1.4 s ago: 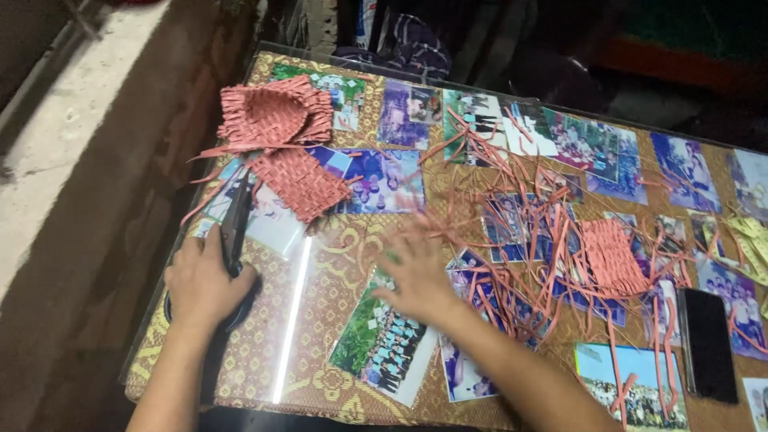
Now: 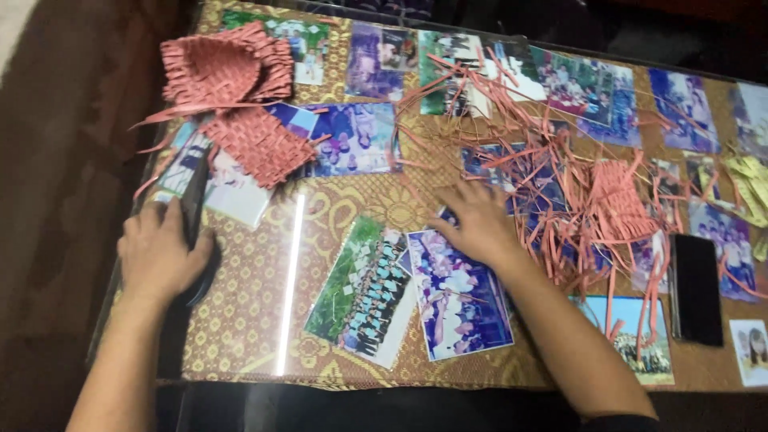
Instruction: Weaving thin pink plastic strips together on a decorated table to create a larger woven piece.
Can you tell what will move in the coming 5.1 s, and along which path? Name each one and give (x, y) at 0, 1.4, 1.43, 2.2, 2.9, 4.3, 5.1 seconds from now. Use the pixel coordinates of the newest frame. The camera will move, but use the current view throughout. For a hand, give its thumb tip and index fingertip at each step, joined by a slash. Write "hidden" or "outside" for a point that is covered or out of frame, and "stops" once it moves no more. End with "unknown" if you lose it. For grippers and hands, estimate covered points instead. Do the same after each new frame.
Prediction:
long pink plastic strip: hidden (342, 265) (342, 265) (388, 264) (358, 206) (317, 224) (350, 255)
left hand: (210, 230)/(174, 198) (275, 190)/(264, 222) (278, 185)/(269, 216) (360, 239)/(370, 236) (370, 214)/(373, 195) (300, 195)/(304, 188) (356, 202)/(360, 203)
right hand: (426, 218)/(434, 189) (411, 333)/(404, 352) (408, 336)/(400, 353) (387, 309)/(385, 269) (379, 285)/(379, 255) (351, 279)/(341, 257) (370, 334)/(350, 311)

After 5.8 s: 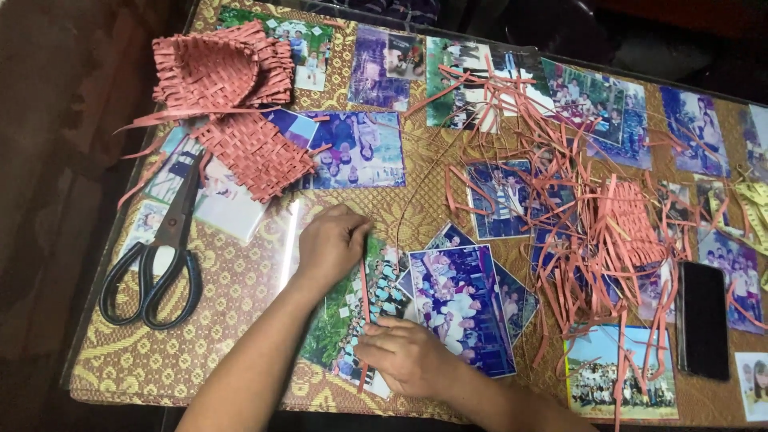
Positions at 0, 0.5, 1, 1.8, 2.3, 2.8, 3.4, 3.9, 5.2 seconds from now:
long pink plastic strip: (364, 286) (367, 285) (370, 299) (368, 297) (368, 297) (381, 278) (401, 250) (428, 268) (496, 287)
thin pink plastic strip: hidden hidden hidden (579, 238) (673, 153) outside (545, 252) (364, 401) (442, 372)
left hand: (372, 224)/(372, 228) (378, 240)/(365, 235) (391, 297)/(376, 250) (390, 292)/(378, 243) (388, 296)/(376, 246) (387, 293)/(380, 248) (404, 266)/(394, 230) (349, 286)/(365, 276) (398, 335)/(416, 327)
right hand: (365, 359)/(354, 350) (369, 360)/(357, 354) (396, 261)/(400, 244) (594, 257)/(595, 252) unknown

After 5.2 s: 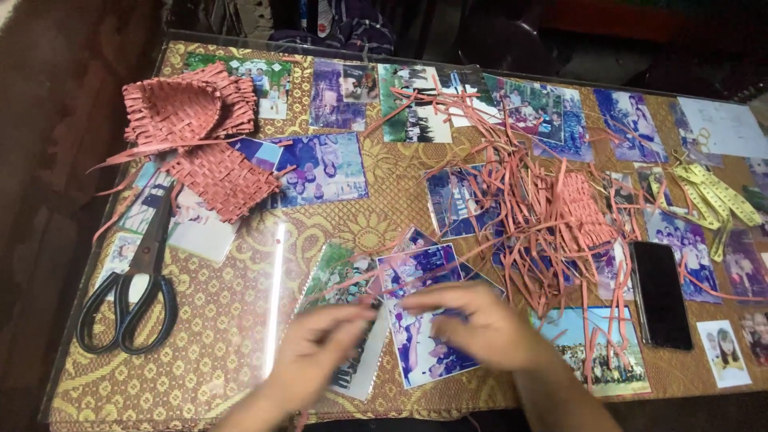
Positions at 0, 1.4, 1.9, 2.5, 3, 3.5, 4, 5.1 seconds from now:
long pink plastic strip: (414, 256) (411, 225) (411, 225) (411, 225) (411, 225) (411, 225) (411, 225) (369, 210)
thin pink plastic strip: (348, 314) hidden (341, 217) (319, 216) (319, 216) (319, 216) (319, 216) (307, 235)
thin pink plastic strip: hidden hidden hidden (433, 172) (471, 229) (430, 255) (316, 282) (298, 255)
left hand: (356, 325)/(373, 316) (365, 262)/(366, 260) (357, 249)/(352, 240) (372, 272)/(359, 258) (352, 261)/(349, 240) (344, 240)/(350, 237) (304, 247)/(319, 245) (299, 217)/(304, 216)
right hand: (442, 319)/(410, 289) (708, 107)/(703, 101) (514, 174)/(528, 188) (431, 183)/(430, 179) (517, 164)/(508, 111) (460, 216)/(453, 167) (339, 326)/(320, 325) (394, 233)/(390, 211)

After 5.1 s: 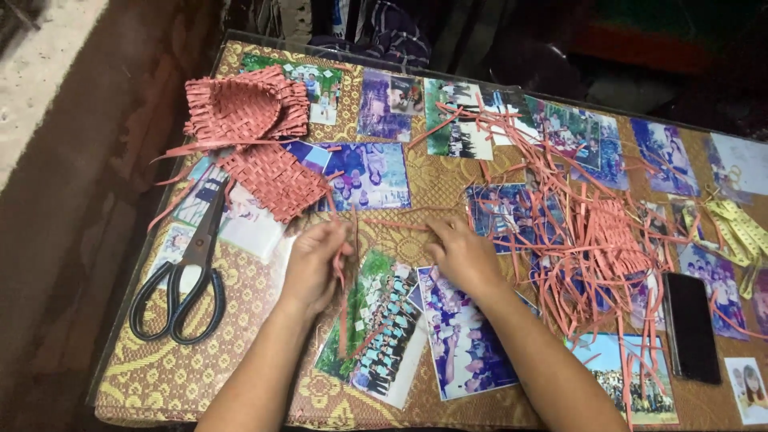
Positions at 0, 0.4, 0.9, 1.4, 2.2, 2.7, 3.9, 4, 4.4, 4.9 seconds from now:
long pink plastic strip: (414, 226) (466, 214) (459, 228) stops
thin pink plastic strip: (354, 246) (356, 257) (361, 277) (347, 268) (340, 261) (358, 299) (380, 344) (378, 341) (362, 298) (368, 296)
thin pink plastic strip: (338, 264) (349, 263) (354, 233) (341, 238) (369, 271) (381, 317) (342, 358) (344, 358) (392, 374) (402, 273)
left hand: (342, 227)/(347, 226) (356, 232)/(359, 233) (367, 242)/(366, 239) (371, 250)/(359, 255) (330, 227)/(335, 236) (341, 229)/(347, 231) (384, 320)/(381, 287) (377, 322)/(371, 288) (378, 329)/(364, 287) (387, 339)/(367, 274)
right hand: (429, 249)/(427, 226) (493, 226)/(494, 225) (416, 308)/(414, 309) (389, 279)/(384, 280) (370, 299)/(368, 306) (397, 380)/(392, 386) (400, 412)/(398, 408) (402, 411)/(399, 409) (415, 407)/(414, 408) (411, 290)/(407, 285)

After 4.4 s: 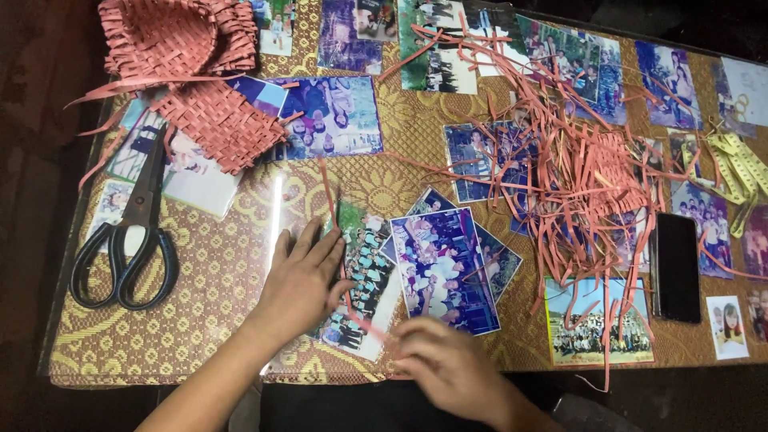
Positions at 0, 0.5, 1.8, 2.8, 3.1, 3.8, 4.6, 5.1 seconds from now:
thin pink plastic strip: (340, 254) (348, 251) (370, 258) (379, 254) (376, 236) (373, 233) (373, 218) (377, 221)
thin pink plastic strip: (374, 331) (383, 225) (379, 236) (381, 223) (381, 223) (377, 215) (382, 218) (385, 227)
left hand: (360, 286)/(344, 241) (369, 296)/(346, 228) (379, 269)/(372, 224) (384, 267)/(382, 228) (379, 270)/(381, 227) (385, 262)/(385, 225) (381, 258)/(389, 224) (380, 255)/(384, 223)
right hand: (398, 363)/(397, 364) (393, 244)/(389, 238) (389, 244)/(383, 228) (384, 252)/(385, 240) (388, 312)/(391, 279) (405, 316)/(394, 281) (382, 311)/(370, 288) (375, 298)/(369, 294)

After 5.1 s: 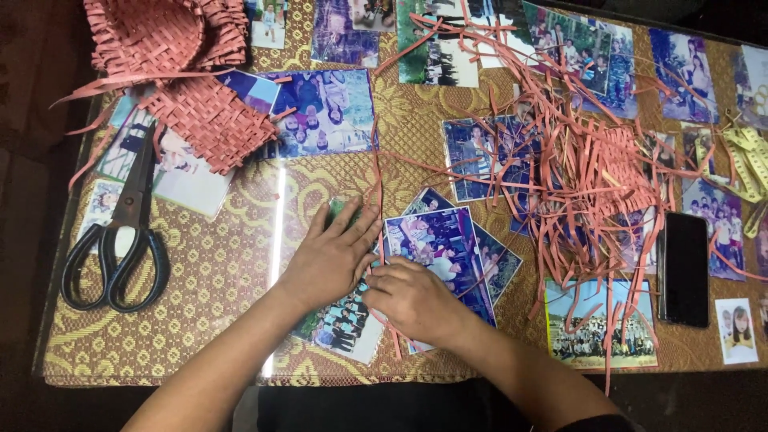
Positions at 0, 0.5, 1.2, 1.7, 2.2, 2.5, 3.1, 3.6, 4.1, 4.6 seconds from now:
thin pink plastic strip: (372, 222) (365, 258) (369, 283) (371, 283) (372, 285) (372, 287) (373, 280) (378, 255) (365, 244) (364, 283)
thin pink plastic strip: (380, 228) (363, 246) (392, 253) (393, 241) (432, 234) (406, 251) (371, 210) (389, 244) (390, 245) (409, 265)
left hand: (375, 257)/(380, 224) (376, 262)/(379, 224) (380, 264)/(373, 219) (383, 268)/(375, 226) (384, 264)/(375, 225) (383, 265)/(370, 219) (382, 266)/(368, 218) (367, 247)/(366, 222) (375, 259)/(369, 216) (381, 267)/(367, 216)
right hand: (368, 302)/(363, 298) (375, 304)/(370, 301) (390, 268)/(392, 243) (400, 266)/(400, 234) (420, 270)/(427, 243) (406, 273)/(411, 243) (361, 293)/(371, 274) (398, 279)/(389, 272) (389, 306)/(385, 282) (398, 294)/(390, 285)

